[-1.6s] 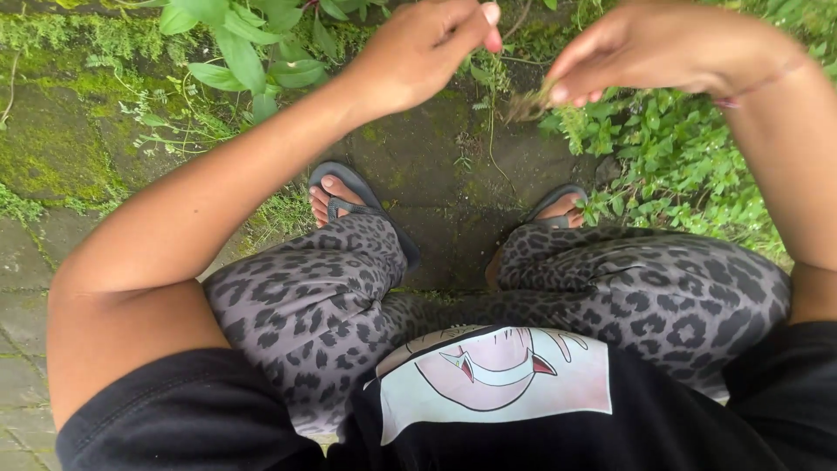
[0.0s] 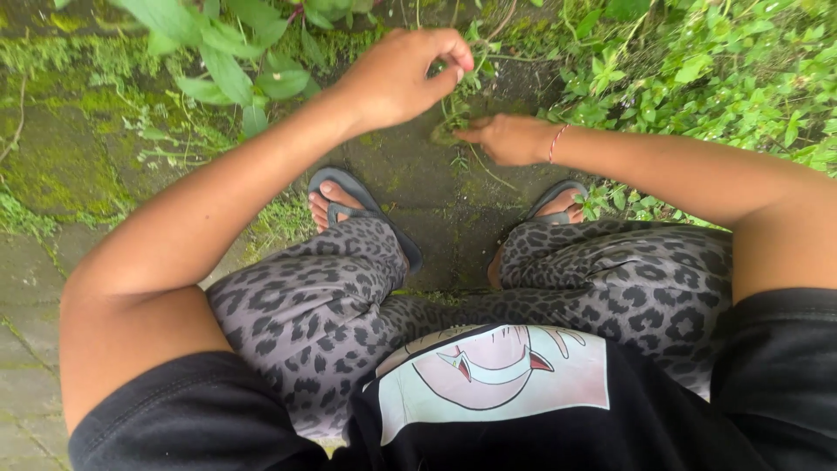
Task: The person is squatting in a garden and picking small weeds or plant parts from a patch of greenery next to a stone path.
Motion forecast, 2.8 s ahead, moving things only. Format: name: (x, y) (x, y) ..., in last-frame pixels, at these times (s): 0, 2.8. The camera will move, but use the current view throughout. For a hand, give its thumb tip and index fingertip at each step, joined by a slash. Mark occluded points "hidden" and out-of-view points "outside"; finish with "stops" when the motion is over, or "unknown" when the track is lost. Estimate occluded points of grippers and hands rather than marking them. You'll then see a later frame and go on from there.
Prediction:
left hand: (459, 74)/(470, 72) outside
right hand: (491, 145)/(451, 132) outside

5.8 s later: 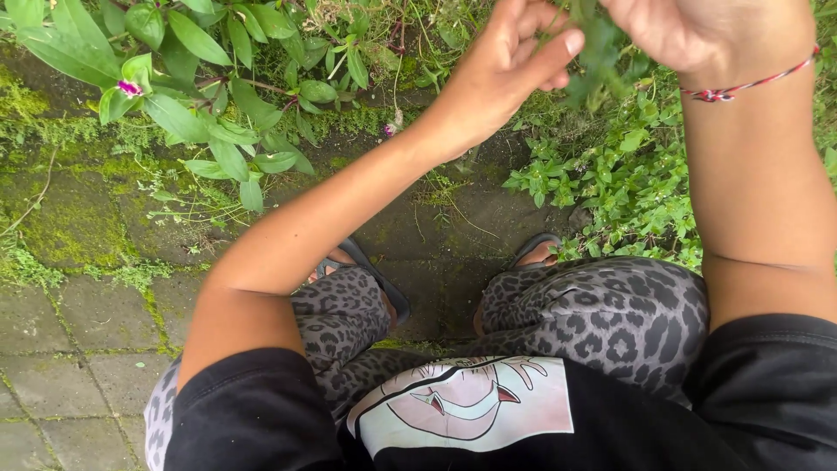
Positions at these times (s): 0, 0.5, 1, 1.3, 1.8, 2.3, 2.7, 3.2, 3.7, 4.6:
bunch of long thin weed stems with a broad pale green leaf: (595, 55) (557, 38) (482, 92) (456, 120) (439, 179) (381, 323) (428, 198) (467, 262) (465, 213) (452, 172)
left hand: (576, 43)/outside outside/(503, 30) outside/(488, 18) outside/(492, 12) (489, 76)/(494, 101) (475, 192)/(475, 213) (447, 217)/(452, 226) (442, 246)/(451, 247) (416, 219)/(424, 201) (450, 155)/(458, 125)

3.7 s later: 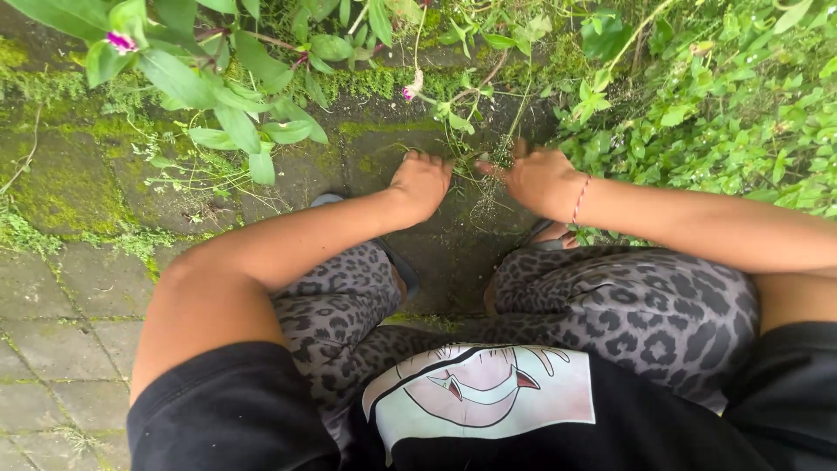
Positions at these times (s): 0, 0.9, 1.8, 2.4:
bunch of long thin weed stems with a broad pale green leaf: (481, 187) (469, 141) stops
left hand: (428, 192)/(437, 173) (473, 124)/(483, 89) outside outside
right hand: (529, 182)/(484, 166) outside outside (493, 43)/outside

